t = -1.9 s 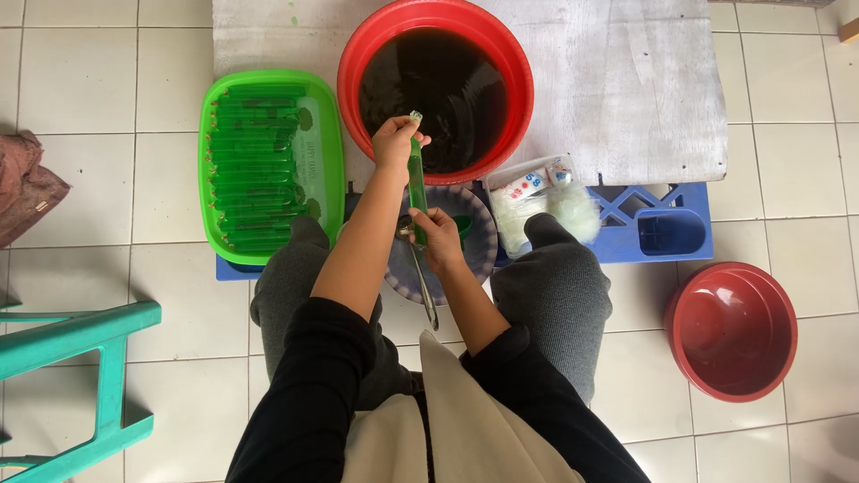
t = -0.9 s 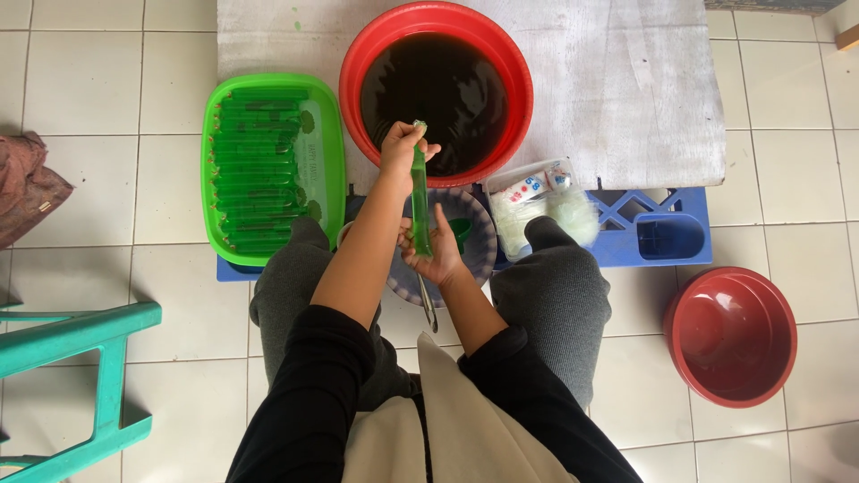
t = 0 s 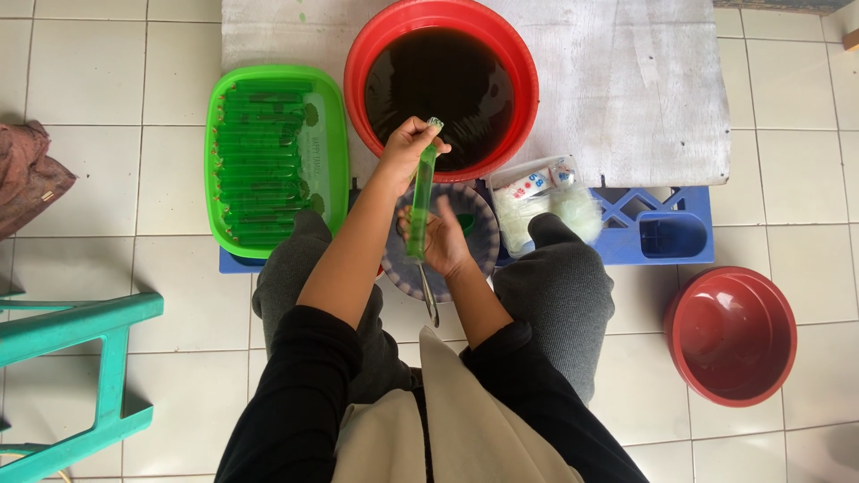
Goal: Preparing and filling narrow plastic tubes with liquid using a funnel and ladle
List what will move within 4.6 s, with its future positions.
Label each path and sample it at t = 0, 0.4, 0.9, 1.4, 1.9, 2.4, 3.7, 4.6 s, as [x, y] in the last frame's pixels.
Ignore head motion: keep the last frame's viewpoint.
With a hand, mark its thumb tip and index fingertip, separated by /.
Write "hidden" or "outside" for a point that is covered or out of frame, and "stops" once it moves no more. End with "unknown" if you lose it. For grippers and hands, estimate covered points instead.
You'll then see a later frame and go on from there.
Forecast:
green liquid-filled plastic tube: [423, 195] [426, 205] [429, 208] [425, 229] [431, 241] [428, 229] [514, 261] [457, 172]
left hand: [436, 128]/[431, 131] [439, 143]/[438, 146] [439, 148]/[437, 151] [429, 161]/[429, 164] [459, 189]/[458, 189] [455, 182]/[459, 183] [526, 233]/[525, 230] [478, 159]/[477, 164]
right hand: [443, 194]/[404, 209] [444, 193]/[409, 206] [422, 202]/[423, 199] [454, 193]/[436, 196] [463, 190]/[474, 185] [462, 188]/[472, 183] [473, 242]/[475, 248] [523, 178]/[531, 171]

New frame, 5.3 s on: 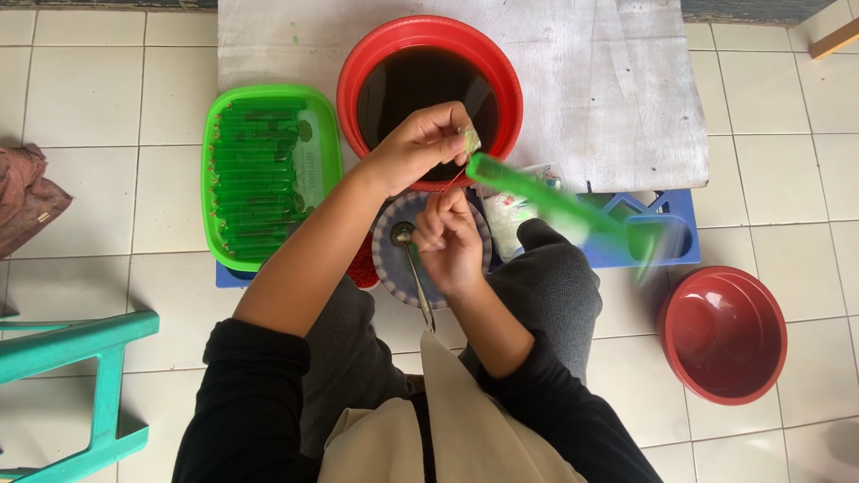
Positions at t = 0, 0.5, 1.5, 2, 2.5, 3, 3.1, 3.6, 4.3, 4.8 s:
green liquid-filled plastic tube: [548, 199] [465, 172] [435, 166] [429, 202] [445, 208] [442, 209] [438, 205] [426, 192] [409, 199] [414, 196]
red rubber band: [455, 178] [475, 148] [437, 162] [434, 168] hidden hidden hidden hidden [413, 180] hidden
left hand: [472, 142]/[470, 146] [444, 169]/[446, 173] [432, 151]/[434, 154] [403, 136]/[402, 136] [434, 175]/[441, 178] [441, 190]/[441, 196] [441, 186]/[440, 192] [420, 173]/[418, 177] [398, 177]/[393, 186] [418, 164]/[397, 183]
right hand: [442, 214]/[448, 210] [485, 153]/[500, 110] [424, 176]/[464, 123] [435, 170]/[454, 138] [438, 185]/[449, 144] [435, 202]/[438, 173] [435, 199]/[440, 174] [431, 178]/[428, 175] stops

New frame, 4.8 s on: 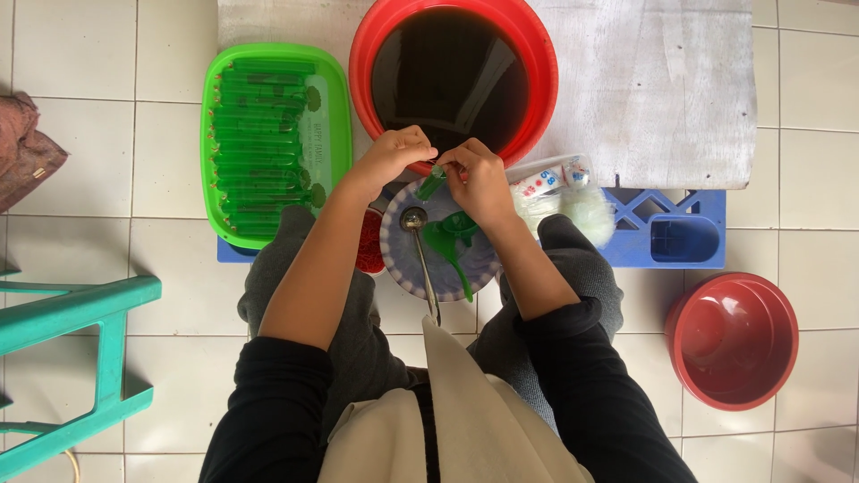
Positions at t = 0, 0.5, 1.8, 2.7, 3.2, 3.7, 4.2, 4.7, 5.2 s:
green liquid-filled plastic tube: [429, 185] [441, 164] [443, 174] [440, 171] [451, 167] [449, 161] [438, 188] [450, 190] [454, 209]
left hand: [437, 151]/[412, 171] [444, 143]/[459, 122] [443, 151]/[446, 129] [441, 145]/[438, 117] [458, 148]/[451, 133] [460, 153]/[449, 120] [454, 150]/[460, 138] [448, 159]/[468, 155] [450, 176]/[453, 179]
right hand: [449, 165]/[441, 163] [462, 156]/[456, 153] [439, 169]/[461, 129] [460, 149]/[463, 150] [471, 148]/[472, 124] [461, 141]/[480, 114] [470, 141]/[482, 110] [448, 168]/[463, 120] [444, 194]/[451, 141]

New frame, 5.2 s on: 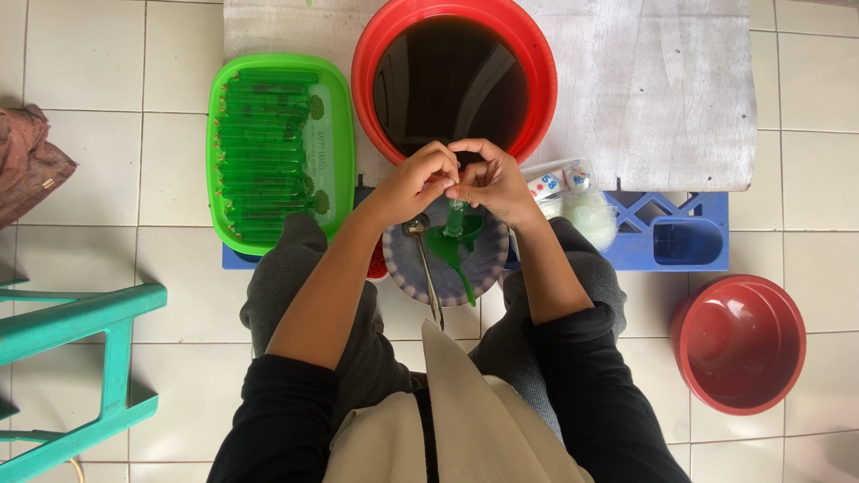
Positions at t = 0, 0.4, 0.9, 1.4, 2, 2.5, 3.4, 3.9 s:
green liquid-filled plastic tube: [455, 215] [455, 194] [450, 184] [444, 188] [450, 169] [447, 178] [346, 231] [324, 210]
left hand: [451, 182]/[454, 185] [431, 183]/[422, 193] [434, 165]/[450, 143] [449, 157]/[453, 142] [448, 159]/[449, 151] [440, 164]/[438, 161] [311, 192]/[303, 194] [317, 205]/[299, 186]
right hand: [445, 199]/[452, 148] [452, 181]/[464, 150] [448, 160]/[470, 149] [440, 166]/[462, 155] [437, 175]/[447, 160] [433, 182]/[443, 170] [379, 252]/[376, 234] [351, 219]/[356, 220]

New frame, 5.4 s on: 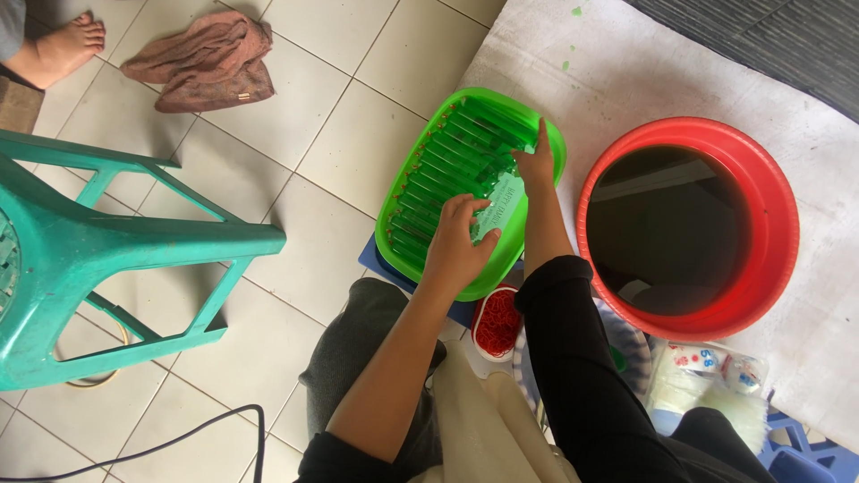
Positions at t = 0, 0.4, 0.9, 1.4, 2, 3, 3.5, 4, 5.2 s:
empty clear plastic tube: hidden hidden hidden hidden hidden [698, 406] [633, 384] [567, 339] [555, 336]
left hand: [497, 231]/[489, 204] [506, 244]/[503, 217] [540, 330]/[544, 310] [533, 350]/[542, 340] [539, 353]/[547, 334] [544, 354]/[553, 335] [640, 391]/[633, 373] [567, 314]/[571, 297] [547, 347]/[547, 341]
right hand: [508, 150]/[541, 117] [537, 274]/[534, 264] [587, 334]/[594, 322] [598, 359]/[609, 347] [656, 386]/[675, 373] [692, 395]/[704, 398] [667, 382]/[690, 378] [550, 363]/[550, 367] [555, 355]/[562, 351]

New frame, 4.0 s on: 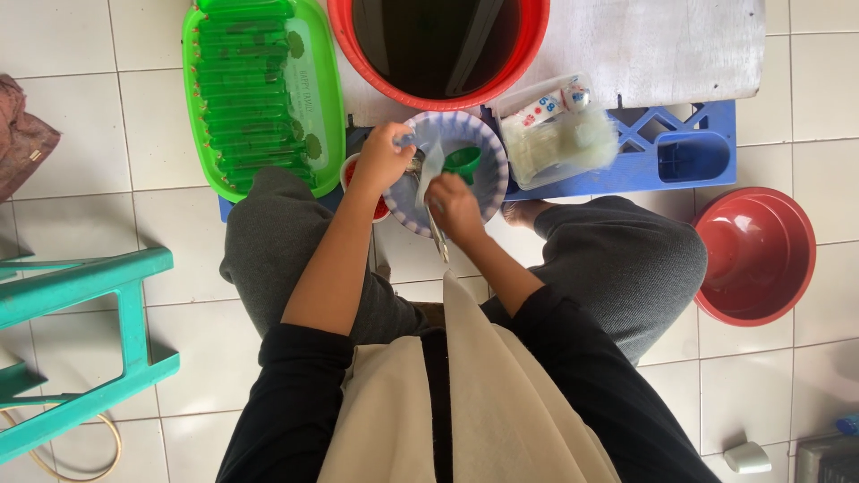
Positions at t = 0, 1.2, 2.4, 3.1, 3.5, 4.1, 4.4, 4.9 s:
empty clear plastic tube: [429, 169] [436, 179] [459, 189] [407, 185] stops
green plastic funnel: [462, 162] [462, 162] hidden [473, 160] [474, 78] [463, 94] [465, 91] [459, 98]
left hand: [414, 148]/[411, 131] [434, 192]/[433, 188] [462, 168]/[461, 152] [434, 150]/[426, 124] [427, 144]/[417, 122] [438, 137]/[428, 116] [435, 142]/[429, 125] [434, 141]/[426, 129]
right hand: [432, 199]/[429, 202] [447, 194]/[449, 187] [459, 157]/[466, 148] [486, 173]/[475, 168] [492, 109]/[496, 103] [484, 112]/[488, 109] [488, 106]/[490, 101] [481, 111]/[484, 106]

